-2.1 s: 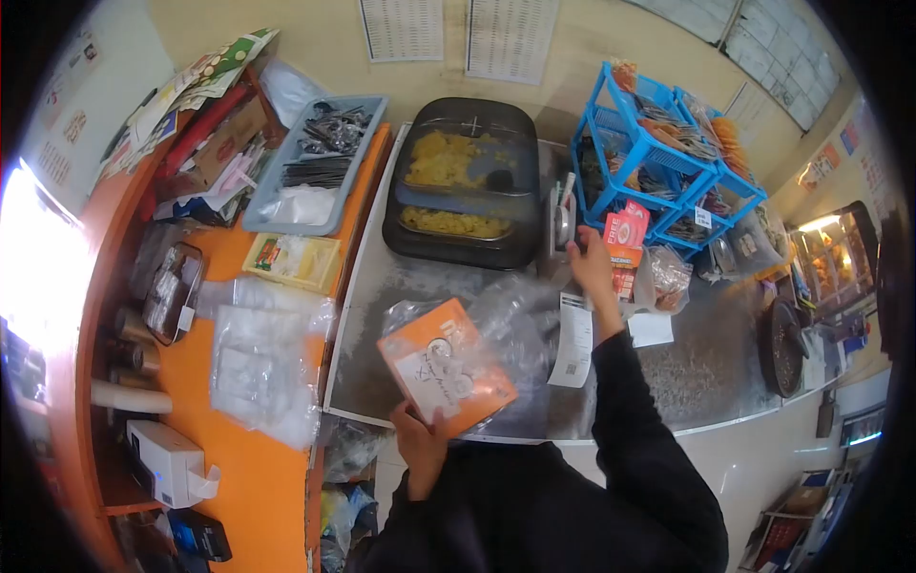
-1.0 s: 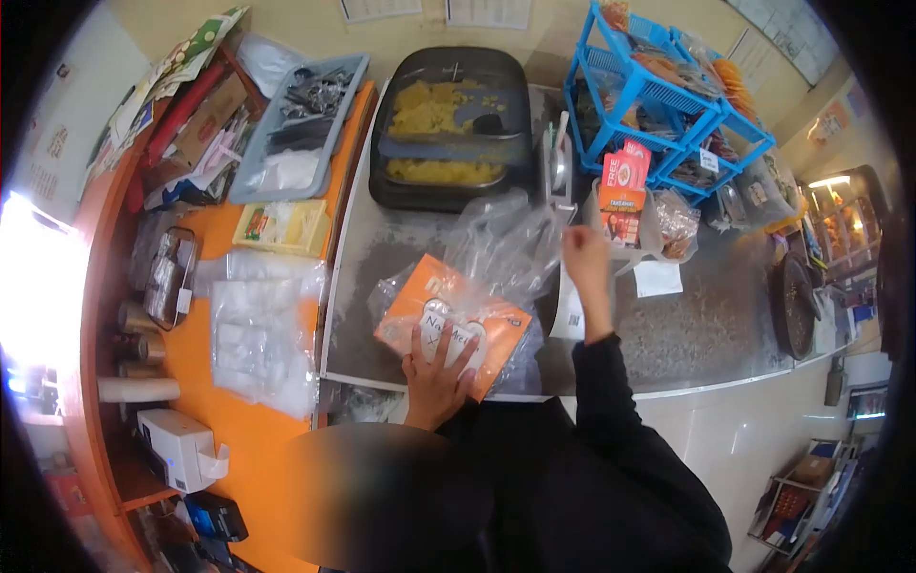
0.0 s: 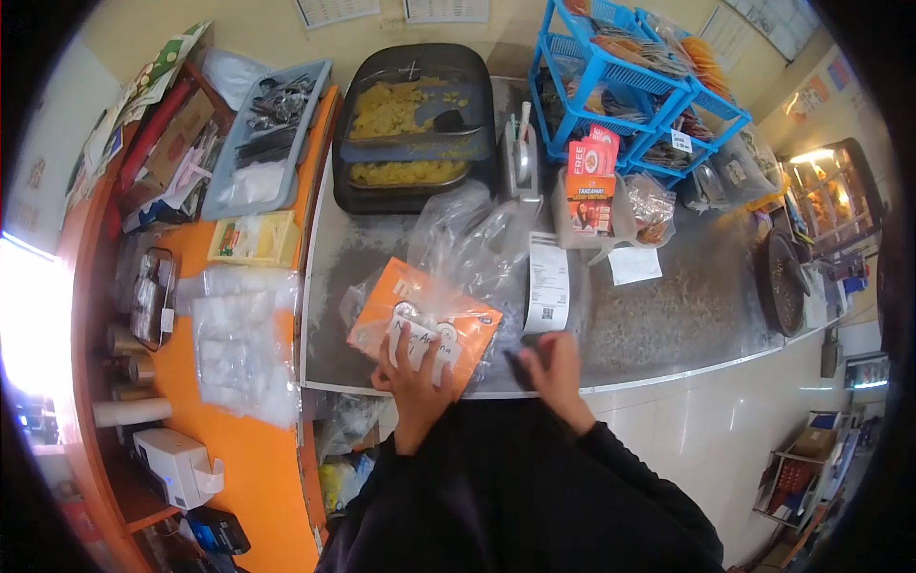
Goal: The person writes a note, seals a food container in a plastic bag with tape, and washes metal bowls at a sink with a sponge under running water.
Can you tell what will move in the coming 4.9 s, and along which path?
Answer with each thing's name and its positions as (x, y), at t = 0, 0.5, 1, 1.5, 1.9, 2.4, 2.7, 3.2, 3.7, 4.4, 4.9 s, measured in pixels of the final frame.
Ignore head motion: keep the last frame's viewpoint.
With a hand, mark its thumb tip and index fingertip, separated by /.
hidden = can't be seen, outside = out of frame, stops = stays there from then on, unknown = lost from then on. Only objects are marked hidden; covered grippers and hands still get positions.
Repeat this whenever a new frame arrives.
printed paper receipt: (548, 284) (546, 286) (458, 245) (477, 265) (535, 265) (605, 273) (571, 289) (427, 313) (429, 295) (448, 293) (470, 288)
left hand: (453, 367)/(447, 339) (538, 289)/(539, 268) (470, 292)/(449, 247) (467, 299)/(442, 237) (511, 306)/(496, 233) (379, 250)/(368, 237) (384, 284)/(429, 292) (410, 324)/(400, 298) (408, 305)/(394, 275) (444, 422)/(441, 423) (488, 331)/(484, 305)
right hand: (528, 346)/(545, 337) (527, 179)/(536, 171) (534, 214)/(537, 212) (523, 226)/(528, 229) (543, 234)/(534, 219) (602, 245)/(599, 222) (548, 254)/(535, 242) (401, 279)/(390, 269) (427, 287)/(410, 241) (488, 316)/(492, 278) (502, 292)/(508, 262)

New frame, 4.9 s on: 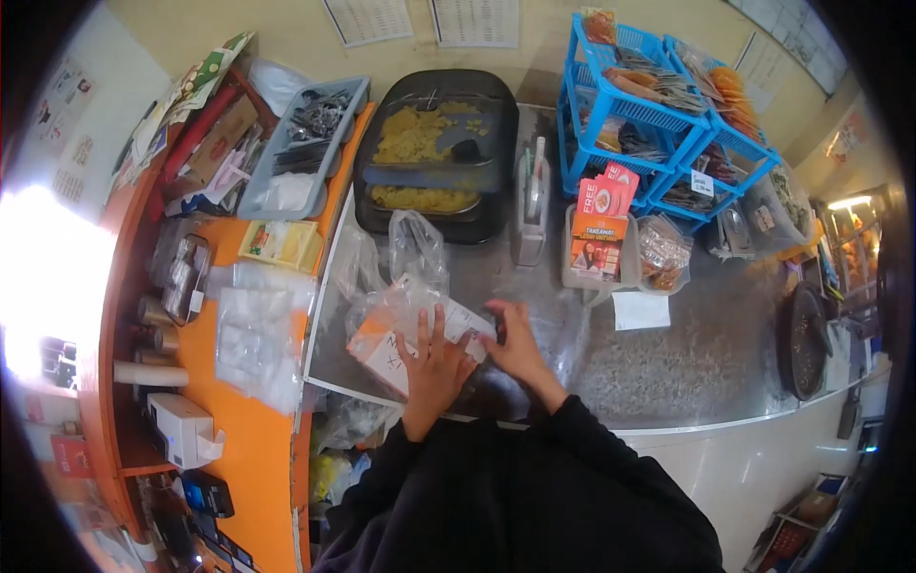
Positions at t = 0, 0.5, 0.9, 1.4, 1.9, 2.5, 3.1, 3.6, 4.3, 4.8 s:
orange food box in clear plastic bag: (412, 341) (413, 343) (410, 340) (411, 343) (413, 343) (412, 349) (449, 398) (390, 508) (337, 539) (193, 420)
printed paper receipt: (452, 318) (444, 313) (442, 314) (443, 316) (442, 316) (443, 324) (450, 355) (391, 465) (367, 505) (177, 388)
left hand: (468, 360)/(467, 336) (465, 368)/(461, 350) (467, 368)/(465, 345) (475, 381)/(479, 353) (471, 382)/(474, 351) (438, 377)/(428, 350) (391, 417)/(387, 408) (315, 497)/(325, 480) (285, 502)/(298, 489) (213, 454)/(215, 447)
right hand: (489, 325)/(498, 297) (534, 226)/(552, 214) (533, 251)/(538, 253) (532, 256)/(536, 257) (484, 348)/(494, 333) (499, 361)/(516, 339) (500, 403)/(509, 382) (492, 472)/(466, 443) (418, 548)/(386, 483) (287, 436)/(295, 427)

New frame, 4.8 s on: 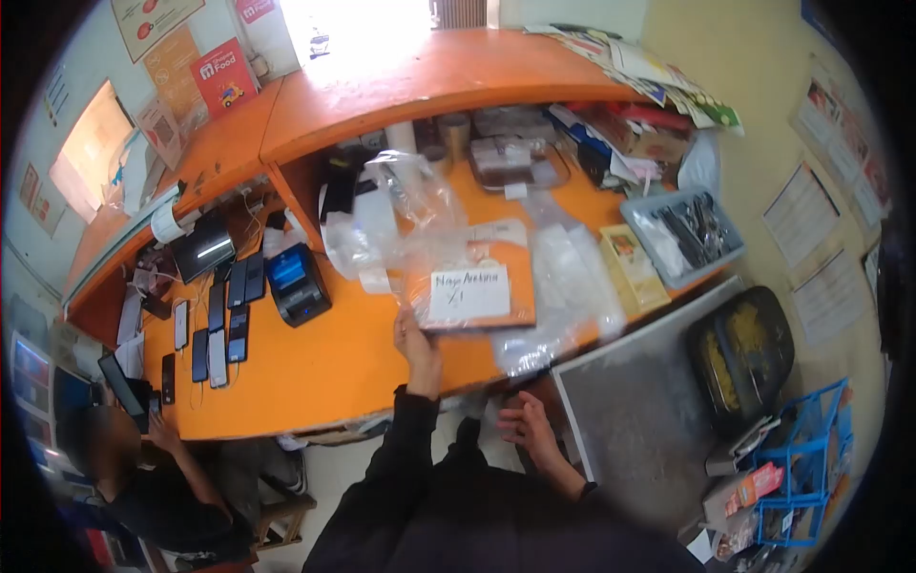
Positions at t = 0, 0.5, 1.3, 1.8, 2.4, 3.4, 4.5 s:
orange food box in clear plastic bag: (472, 282) (465, 222) (556, 363) hidden hidden hidden hidden
printed paper receipt: (479, 235) (465, 203) hidden hidden hidden hidden hidden
left hand: (407, 306)/(412, 303) (421, 245)/(423, 245) outside outside unknown
right hand: (530, 405)/(522, 396) (537, 389)/(531, 387) outside unknown

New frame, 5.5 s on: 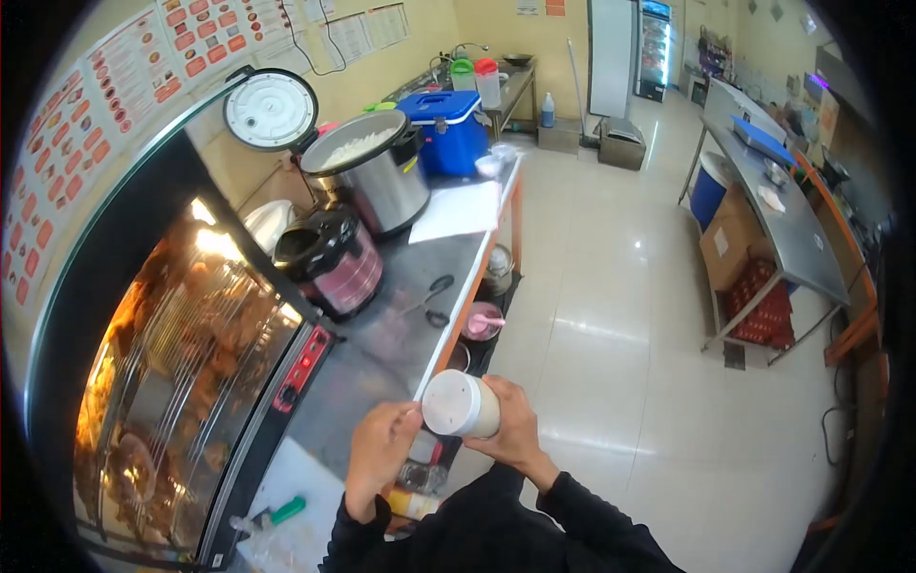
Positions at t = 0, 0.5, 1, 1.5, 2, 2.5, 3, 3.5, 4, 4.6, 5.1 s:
plastic jar of green powder: (475, 408) (458, 262) (441, 244) (429, 260) (429, 260) (429, 260) (429, 260) (429, 260) (429, 260) (429, 260) hidden
white jar lid: (449, 403) (415, 266) (401, 304) (404, 314) (394, 328) hidden hidden hidden hidden hidden hidden
pink plastic scoop: (484, 319) hidden hidden hidden hidden (484, 305) (491, 289) (508, 285) (509, 285) (489, 289) (500, 256)
shiny steel bowl: (481, 322) hidden hidden hidden hidden (478, 323) (480, 316) (478, 314) (481, 320) (477, 316) (499, 258)
left hand: (431, 427)/(414, 393) (418, 233)/(409, 233) (408, 271)/(386, 279) (421, 286)/(391, 290) (518, 316)/(517, 315) (487, 336)/(486, 341) (488, 331)/(481, 330) (484, 331)/(479, 329) (484, 333)/(484, 332) (492, 328)/(493, 330) (532, 261)/(529, 269)
right hand: (467, 437)/(485, 382) (470, 273)/(470, 229) (450, 247)/(444, 218) (468, 250)/(462, 223) (531, 299)/(525, 295) (498, 323)/(490, 310) (506, 302)/(500, 301) (525, 302)/(519, 303) (523, 305)/(519, 302) (494, 317)/(490, 311) (628, 299)/(631, 302)

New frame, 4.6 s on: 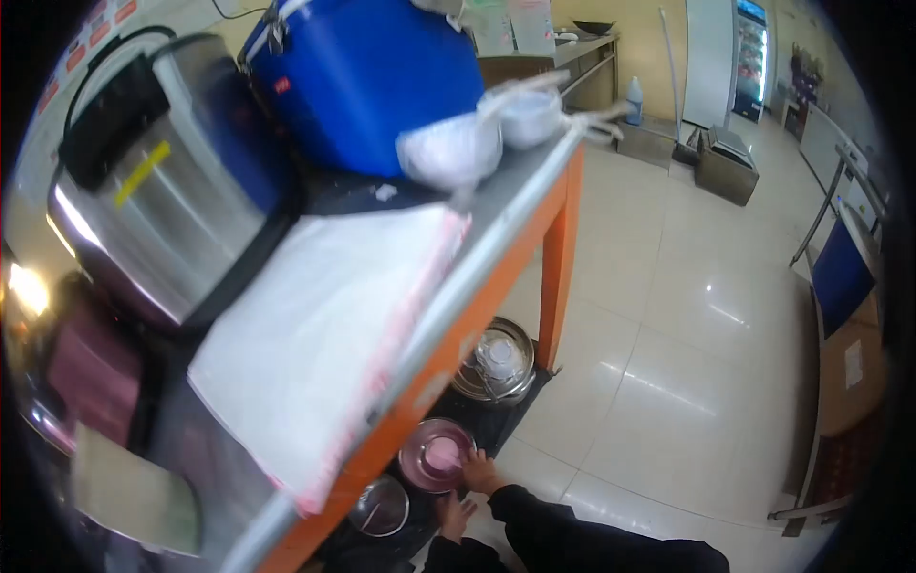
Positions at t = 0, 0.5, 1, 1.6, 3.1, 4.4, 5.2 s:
steel mixing bowl: hidden hidden hidden outside (513, 51) (506, 34) (507, 48)
left hand: (453, 491)/(458, 489) (547, 463)/(532, 476) (697, 205)/(689, 223) (606, 21)/(606, 28) (528, 28)/(527, 30) (510, 31)/(501, 40) (510, 50)/(501, 58)
right hand: (465, 472)/(463, 456) (721, 515)/(723, 515) (746, 243)/(739, 241) (633, 45)/(630, 48) (517, 59)/(518, 62) (474, 25)/(468, 26) (508, 27)/(508, 30)

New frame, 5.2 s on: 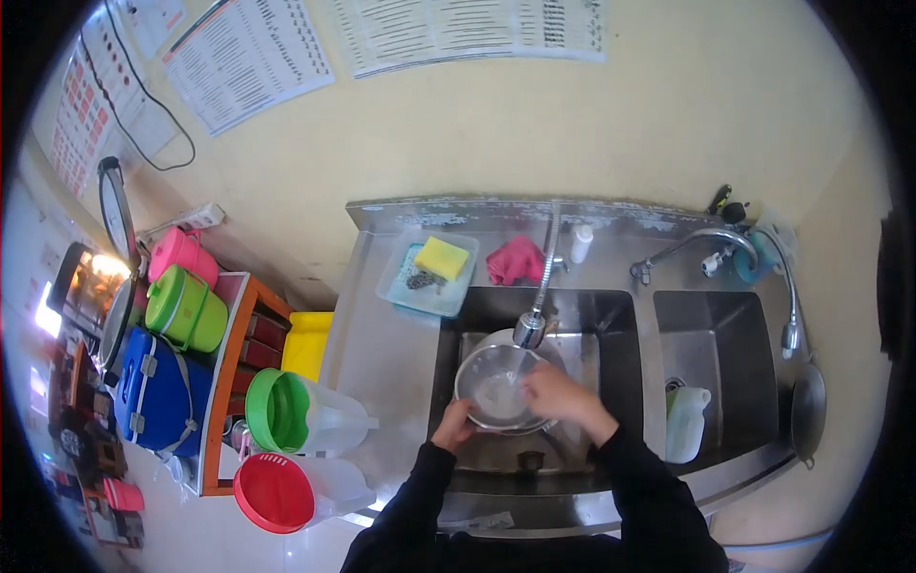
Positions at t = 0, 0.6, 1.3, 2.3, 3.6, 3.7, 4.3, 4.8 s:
steel mixing bowl: (504, 388) (495, 391) (493, 391) (532, 397) (560, 414) (549, 416) (536, 412) (525, 405)
yellow sponge: (441, 258) (432, 255) (436, 255) (600, 418) (531, 395) (518, 432) hidden hidden
left hand: (480, 403)/(481, 384) (503, 408)/(494, 396) (497, 416)/(500, 406) (509, 393)/(510, 355) (525, 416)/(524, 391) (518, 414)/(517, 390) (504, 411)/(501, 386) (506, 411)/(508, 395)
right hand: (525, 383)/(528, 382) (434, 272)/(428, 250) (440, 264)/(437, 248) (602, 429)/(614, 413) (529, 411)/(535, 399) (530, 422)/(533, 410) (502, 413)/(504, 411) (512, 430)/(511, 416)

